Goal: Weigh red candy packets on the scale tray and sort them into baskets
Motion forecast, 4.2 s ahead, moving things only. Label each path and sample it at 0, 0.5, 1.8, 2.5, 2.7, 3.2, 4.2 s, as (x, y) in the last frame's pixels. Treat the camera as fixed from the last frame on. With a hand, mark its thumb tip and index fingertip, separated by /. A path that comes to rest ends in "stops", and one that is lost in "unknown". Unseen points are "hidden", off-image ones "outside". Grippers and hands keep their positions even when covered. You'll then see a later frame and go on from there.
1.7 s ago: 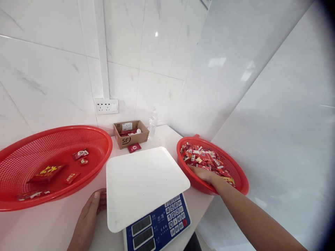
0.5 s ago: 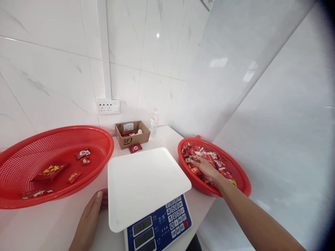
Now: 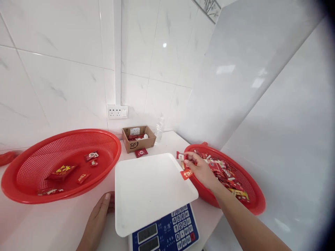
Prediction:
dark red candy with pale label: (182, 156) (141, 176) (141, 176) (145, 178) (153, 185) (157, 184) (154, 177)
orange-red packet with gold lettering: (186, 173) (154, 195) (154, 195) (152, 198) (167, 198) (173, 195) (154, 194)
right hand: (186, 160)/(183, 155) (157, 174)/(152, 166) (170, 185)/(165, 180) (149, 199)/(142, 182) (165, 191)/(154, 196) (170, 192)/(167, 176) (154, 194)/(149, 193)

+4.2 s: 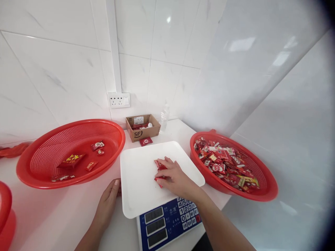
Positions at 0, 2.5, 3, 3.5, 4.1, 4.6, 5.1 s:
dark red candy with pale label: (159, 165) (166, 176) stops
orange-red packet with gold lettering: (160, 181) (177, 172) stops
large red packet with white emblem: hidden hidden hidden hidden hidden (195, 162) (181, 161)

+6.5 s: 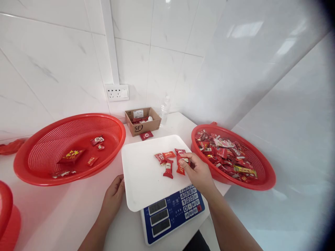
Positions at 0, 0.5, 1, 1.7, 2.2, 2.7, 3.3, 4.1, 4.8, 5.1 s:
orange-red packet with gold lettering: (182, 166) (182, 170) (193, 166) (192, 164) (200, 158) (195, 167) (176, 165) stops
large red packet with white emblem: (181, 153) (181, 153) (181, 153) (181, 153) (181, 153) (181, 153) (182, 154) (195, 156) (193, 174) (187, 192)
left hand: (127, 178)/(130, 176) (127, 179)/(130, 176) (128, 179)/(130, 177) (128, 179)/(131, 177) (128, 180)/(131, 177) (128, 180)/(131, 177) (129, 181)/(131, 176) (130, 182)/(131, 176) (102, 182)/(106, 181) (170, 194)/(165, 187)
right hand: (180, 160)/(180, 158) (184, 175)/(177, 165) (188, 164)/(190, 172) (189, 161)/(189, 169) (196, 158)/(194, 155) (193, 160)/(189, 153) (182, 156)/(181, 149) (196, 156)/(193, 154) (190, 171)/(184, 167) (184, 186)/(174, 187)

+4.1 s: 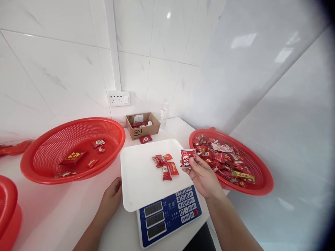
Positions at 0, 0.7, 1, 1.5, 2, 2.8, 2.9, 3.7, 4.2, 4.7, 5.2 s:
large red packet with white emblem: (188, 158) (185, 174) (175, 189) (189, 193) (183, 203) (170, 179) (171, 181) (169, 174) (178, 183) (181, 185) (177, 188)
left hand: (128, 183)/(129, 178) (101, 181)/(105, 181) (162, 192)/(159, 187) (189, 193)/(183, 198) (186, 202)/(189, 219) (171, 176)/(169, 184) (172, 177)/(169, 185) (171, 181)/(166, 168) (168, 188)/(173, 173) (177, 183)/(175, 185) (178, 185)/(173, 195)
right hand: (190, 158)/(188, 156) (185, 173)/(180, 169) (177, 185)/(168, 187) (192, 203)/(192, 207) (190, 217)/(189, 218) (172, 186)/(169, 188) (172, 187)/(167, 185) (168, 192)/(166, 170) (185, 180)/(172, 185) (177, 184)/(180, 197) (176, 196)/(172, 206)

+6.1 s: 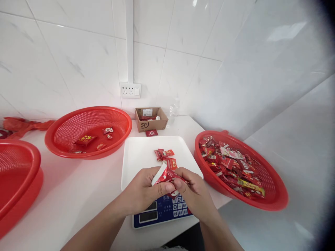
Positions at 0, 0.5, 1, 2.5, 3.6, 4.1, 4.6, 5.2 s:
large red packet with white emblem: (168, 178) (170, 174) (176, 174) (174, 174) (152, 162) (156, 165) stops
left hand: (177, 184)/(171, 191) (174, 177)/(181, 176) (173, 173)/(173, 174) (173, 175)/(168, 183) (147, 158)/(148, 145) (156, 167)/(162, 165) (154, 166)/(158, 159) (157, 169)/(161, 158)
right hand: (172, 177)/(173, 188) (175, 175)/(170, 178) (172, 171)/(167, 167) (173, 167)/(164, 168) (173, 165)/(167, 155) (169, 168)/(162, 159) (171, 157)/(167, 153) (159, 159)/(156, 148)

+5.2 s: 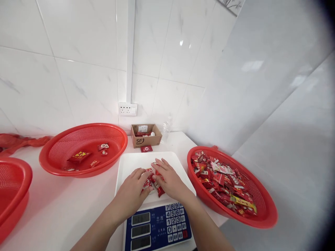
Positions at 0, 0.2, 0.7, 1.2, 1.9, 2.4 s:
orange-red packet with gold lettering: (165, 179) (166, 180) (168, 182) (172, 183) (168, 189) (164, 192)
large red packet with white emblem: (148, 183) (147, 183) hidden hidden hidden (170, 177)
left hand: (150, 185)/(155, 174) (152, 187)/(154, 173) (173, 193)/(167, 169) (176, 189)/(174, 174) (175, 189)/(174, 171) (177, 183)/(173, 167)
right hand: (153, 175)/(151, 164) (154, 174)/(151, 165) (197, 181)/(195, 170) (201, 184)/(196, 173) (204, 190)/(197, 177) (204, 192)/(196, 180)

